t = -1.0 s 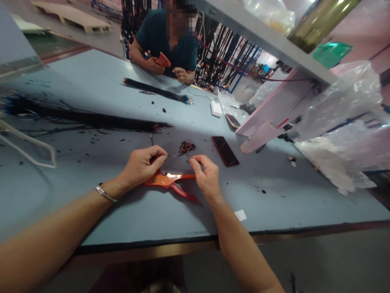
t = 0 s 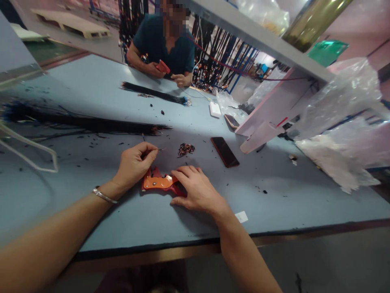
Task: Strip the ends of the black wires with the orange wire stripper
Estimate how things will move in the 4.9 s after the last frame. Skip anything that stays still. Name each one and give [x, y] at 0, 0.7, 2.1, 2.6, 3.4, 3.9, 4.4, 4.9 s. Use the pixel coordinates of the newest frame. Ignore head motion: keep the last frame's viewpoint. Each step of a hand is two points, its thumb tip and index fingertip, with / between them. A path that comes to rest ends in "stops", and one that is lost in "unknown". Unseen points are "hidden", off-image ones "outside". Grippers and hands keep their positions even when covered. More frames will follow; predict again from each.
orange wire stripper: [167, 185] [185, 159] [180, 163] [172, 167] [172, 165] [173, 164] [201, 151] [218, 148]
short black wire: [157, 150] [156, 148] [146, 150] [148, 150] [151, 150] [153, 148] [153, 144] [147, 144]
left hand: [157, 152]/[157, 153] [156, 150]/[156, 152] [167, 161]/[165, 166] [172, 164]/[170, 165] [173, 161]/[172, 163] [175, 160]/[172, 163] [163, 154]/[162, 157] [161, 155]/[162, 156]
right hand: [171, 204]/[170, 176] [194, 168]/[178, 165] [180, 185]/[173, 170] [179, 185]/[176, 158] [178, 182]/[174, 166] [178, 180]/[175, 170] [196, 165]/[191, 159] [211, 169]/[201, 152]

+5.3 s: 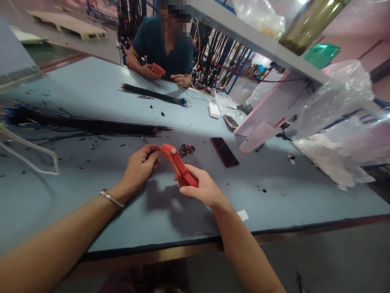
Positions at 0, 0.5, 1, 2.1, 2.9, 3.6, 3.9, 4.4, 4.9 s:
orange wire stripper: [179, 165] [187, 160] [187, 159] [193, 157] [189, 160] [183, 166] stops
short black wire: [147, 143] [151, 152] [157, 158] [142, 153] [139, 152] [136, 151] stops
left hand: [161, 152]/[164, 151] [169, 164]/[173, 155] [174, 170]/[173, 174] [163, 158]/[164, 160] [160, 154]/[162, 158] [158, 153]/[159, 154] [158, 152]/[158, 154] [160, 154]/[161, 157] [161, 154]/[163, 155]
right hand: [180, 190]/[177, 179] [186, 175]/[182, 165] [184, 175]/[181, 164] [192, 171]/[186, 159] [190, 173]/[182, 163] [187, 179]/[176, 171] [188, 180]/[175, 172] [185, 183]/[175, 174] [184, 185]/[174, 175]

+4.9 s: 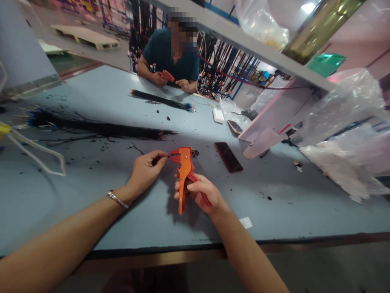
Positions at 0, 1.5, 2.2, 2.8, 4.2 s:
short black wire: [143, 155] [150, 150] stops
right hand: [189, 188]/[179, 178] [183, 195]/[179, 183] [185, 192]/[180, 182] [184, 193]/[180, 183] [182, 190]/[182, 187]

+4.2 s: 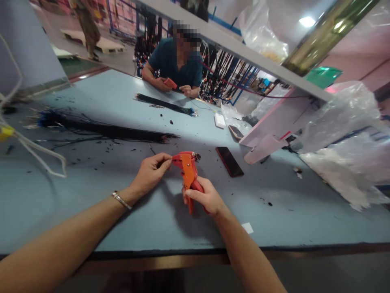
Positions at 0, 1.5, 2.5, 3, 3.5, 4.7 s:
right hand: [185, 193]/[185, 189] [182, 195]/[187, 192] [185, 190]/[188, 186] [190, 189]/[185, 180] [188, 192]/[184, 181] [189, 191]/[187, 179]

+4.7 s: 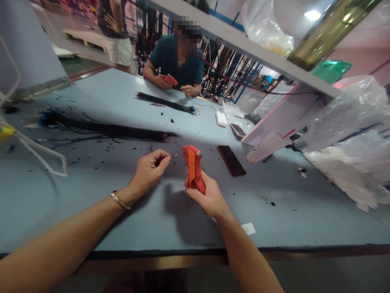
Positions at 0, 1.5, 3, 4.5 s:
orange wire stripper: [194, 169] [181, 174] stops
short black wire: [152, 151] [161, 150] [161, 157] hidden
left hand: [170, 158]/[169, 163] [177, 161]/[174, 164] [182, 170]/[178, 172] [182, 173]/[181, 176]
right hand: [189, 190]/[187, 178] [191, 188]/[187, 170] stops

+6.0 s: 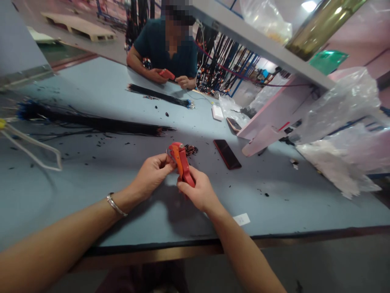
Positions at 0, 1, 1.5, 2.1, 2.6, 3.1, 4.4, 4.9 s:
orange wire stripper: [182, 164] [177, 167] [178, 167] [177, 167] [178, 167] [202, 155] [191, 164] [190, 165]
short black wire: [169, 157] hidden hidden hidden hidden [168, 153] [153, 143] [157, 144]
left hand: [181, 163]/[175, 170] [182, 164]/[178, 166] [181, 165]/[178, 168] [183, 164]/[179, 167] [183, 164]/[179, 167] [169, 157]/[167, 161] [167, 153]/[168, 154] [168, 154]/[168, 157]
right hand: [180, 184]/[178, 178] [183, 184]/[181, 168] [183, 185]/[182, 171] [183, 183]/[183, 173] [184, 180]/[185, 175] [200, 169]/[194, 162] [194, 181]/[182, 174] [193, 184]/[182, 176]

